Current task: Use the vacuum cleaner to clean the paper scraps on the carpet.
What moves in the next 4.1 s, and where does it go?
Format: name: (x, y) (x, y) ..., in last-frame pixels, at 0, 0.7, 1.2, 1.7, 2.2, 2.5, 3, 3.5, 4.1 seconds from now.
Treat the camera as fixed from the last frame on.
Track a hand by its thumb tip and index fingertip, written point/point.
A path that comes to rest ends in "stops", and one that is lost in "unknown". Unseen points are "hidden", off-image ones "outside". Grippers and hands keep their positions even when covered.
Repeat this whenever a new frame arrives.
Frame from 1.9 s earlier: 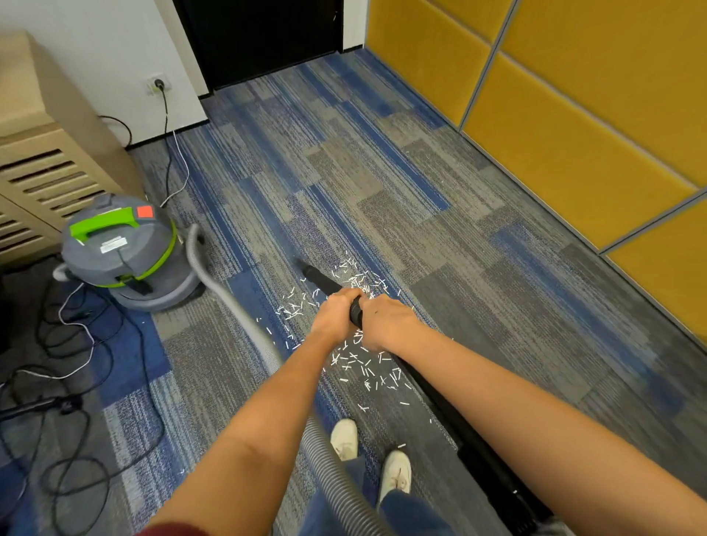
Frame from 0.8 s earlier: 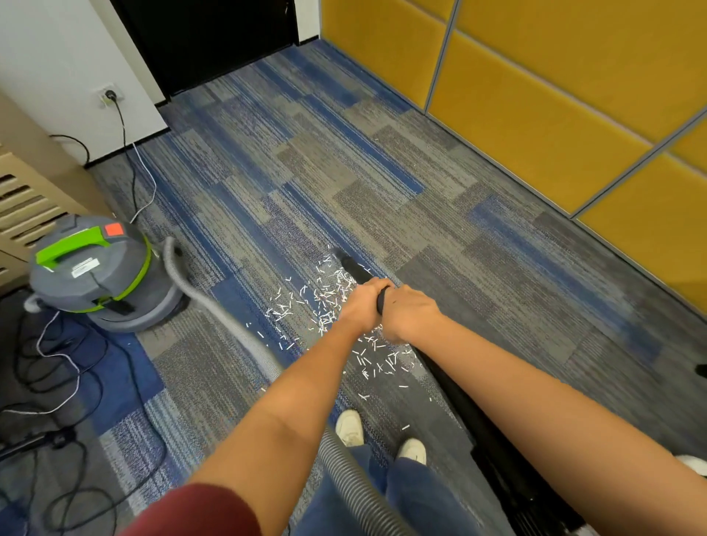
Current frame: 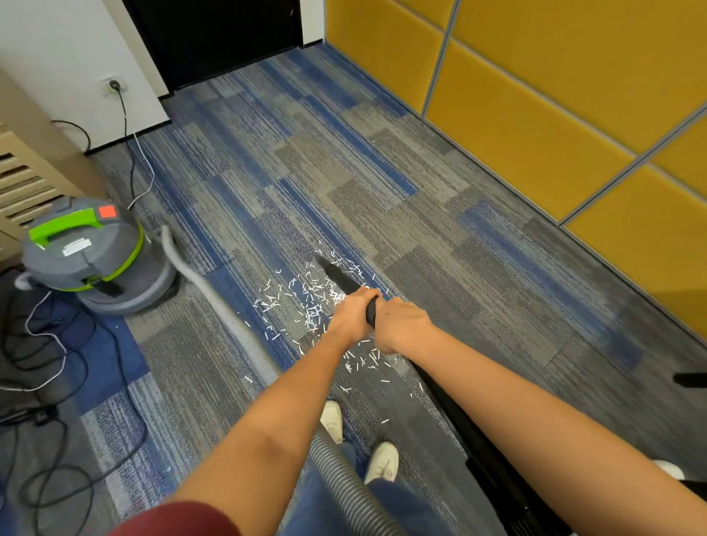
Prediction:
black vacuum wand with grey hose: (429, 382) (414, 372) (355, 376) (292, 380) (209, 398) (139, 392) (45, 373) (0, 339) (41, 311)
left hand: (374, 318)/(385, 304) (358, 309)/(369, 296) unknown
right hand: (391, 332)/(387, 303) (376, 321)/(373, 296) unknown

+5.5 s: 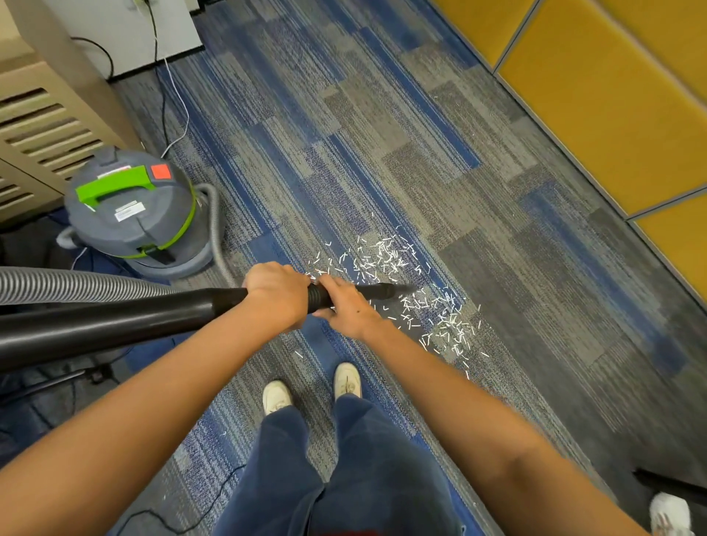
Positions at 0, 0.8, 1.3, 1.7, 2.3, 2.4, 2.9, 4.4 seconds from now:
black vacuum wand with grey hose: (225, 301) (194, 316) (222, 328) (251, 315) (276, 315) (271, 312) (265, 309) (258, 349)
left hand: (285, 311)/(295, 285) (260, 324)/(271, 295) (285, 344)/(295, 315) (312, 331)/(318, 308) (334, 332)/(341, 309) (332, 328)/(339, 304) (324, 323)/(328, 305) (308, 390)/(323, 363)
right hand: (314, 314)/(317, 292) (289, 323)/(293, 301) (310, 344)/(316, 320) (333, 332)/(337, 307) (350, 338)/(355, 314) (347, 330)/(351, 307) (339, 332)/(346, 309) (333, 385)/(343, 360)

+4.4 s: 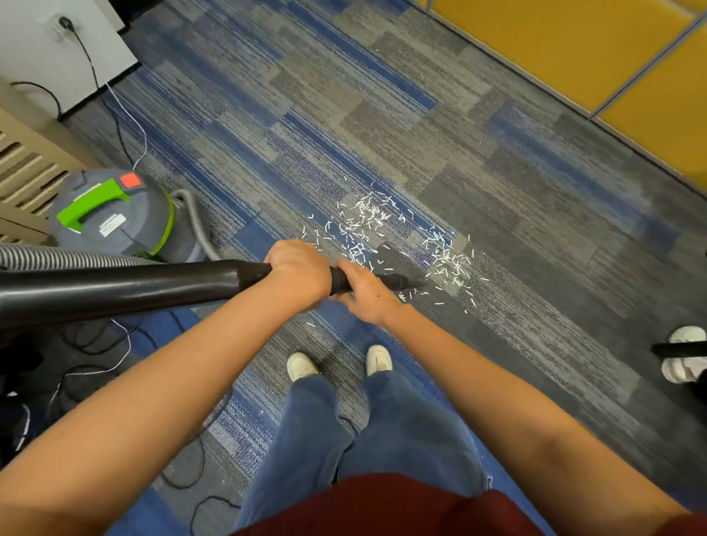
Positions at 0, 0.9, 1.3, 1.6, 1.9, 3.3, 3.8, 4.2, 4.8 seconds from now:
black vacuum wand with grey hose: (250, 275) (279, 268) (283, 270) (292, 286) (291, 285) (318, 278) (336, 280) (343, 262) (351, 272)
left hand: (299, 289)/(309, 270) (337, 288)/(353, 265) (345, 288)/(358, 267) (352, 309)/(366, 287) (348, 312)/(364, 290) (380, 298)/(395, 274) (402, 290)/(406, 267) (409, 270)/(412, 251) (422, 280)/(422, 257)
right hand: (329, 300)/(333, 278) (357, 301)/(365, 282) (358, 304)/(366, 279) (365, 327)/(375, 303) (363, 328)/(374, 305) (393, 309)/(400, 288) (408, 300)/(410, 277) (409, 288)/(412, 264) (423, 290)/(420, 265)

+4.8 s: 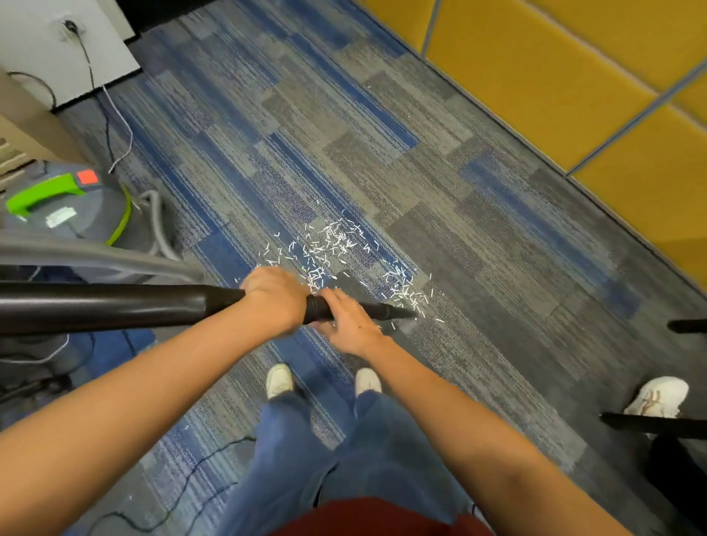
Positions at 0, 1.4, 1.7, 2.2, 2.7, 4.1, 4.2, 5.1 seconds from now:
black vacuum wand with grey hose: (223, 300) (290, 337) (290, 324) (291, 320) (230, 333) (254, 360) (247, 367) (193, 380)
left hand: (281, 317)/(297, 293) (346, 342)/(354, 307) (344, 328)/(350, 297) (349, 321)/(351, 293) (290, 337)/(303, 302) (303, 363)/(310, 330) (299, 363)/(304, 334) (242, 391)/(259, 350)
right hand: (311, 326)/(317, 300) (369, 334)/(364, 308) (366, 321)/(360, 298) (369, 313)/(362, 291) (325, 327)/(320, 304) (339, 349)/(332, 326) (334, 350)/(327, 328) (293, 365)/(290, 342)

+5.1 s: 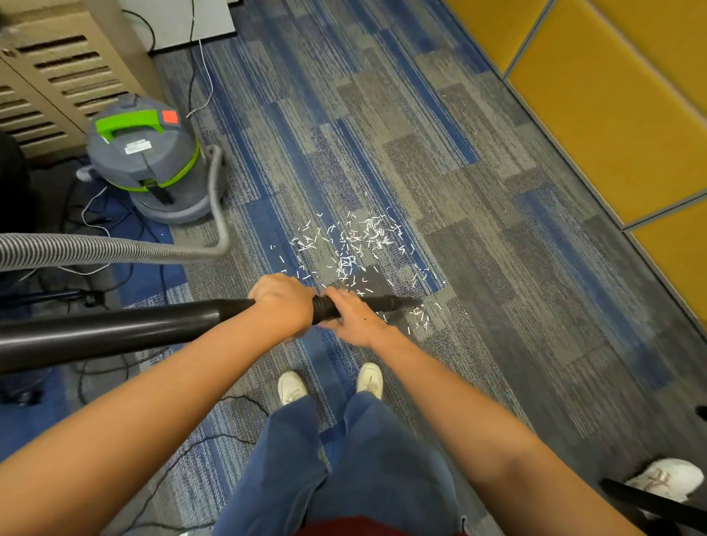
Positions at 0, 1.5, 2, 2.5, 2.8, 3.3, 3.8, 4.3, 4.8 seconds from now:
black vacuum wand with grey hose: (232, 309) (186, 303) (201, 304) (125, 301) (78, 307) (126, 291) (182, 232) (176, 215) (170, 205)
left hand: (278, 329)/(298, 300) (231, 318)/(258, 284) (236, 318)/(263, 288) (183, 299)/(209, 270) (140, 299)/(166, 267) (178, 273)/(196, 246) (226, 215)/(238, 197) (220, 195)/(226, 181) (208, 196)/(224, 182)
right hand: (319, 327)/(321, 305) (283, 311)/(287, 290) (290, 319)/(295, 299) (237, 297)/(238, 277) (200, 295)/(201, 275) (231, 266)/(230, 250) (265, 231)/(264, 214) (260, 211)/(255, 196) (254, 225)/(256, 209)

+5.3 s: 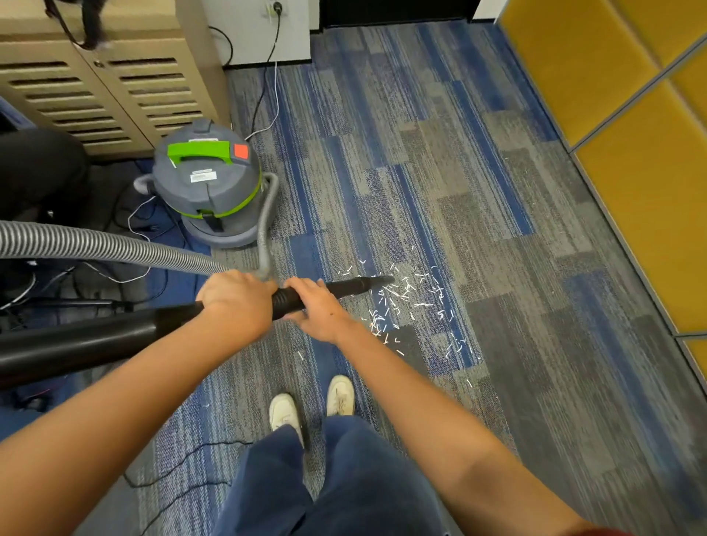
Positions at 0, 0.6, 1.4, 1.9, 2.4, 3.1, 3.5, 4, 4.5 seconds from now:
black vacuum wand with grey hose: (179, 318) (214, 299) (257, 294) (253, 293) (250, 304) (95, 328) outside outside outside
left hand: (251, 316)/(267, 288) (273, 299)/(281, 281) (315, 305)/(322, 282) (308, 301)/(316, 277) (305, 315)/(317, 292) (167, 325)/(184, 299) (90, 331)/(111, 302) (21, 351)/(69, 319) outside/(62, 343)
right hand: (287, 318)/(287, 296) (302, 310)/(299, 286) (337, 312)/(336, 290) (332, 305)/(329, 285) (330, 325)/(329, 300) (215, 328)/(218, 303) (152, 332)/(153, 307) (124, 342)/(128, 316) (120, 363)/(124, 336)

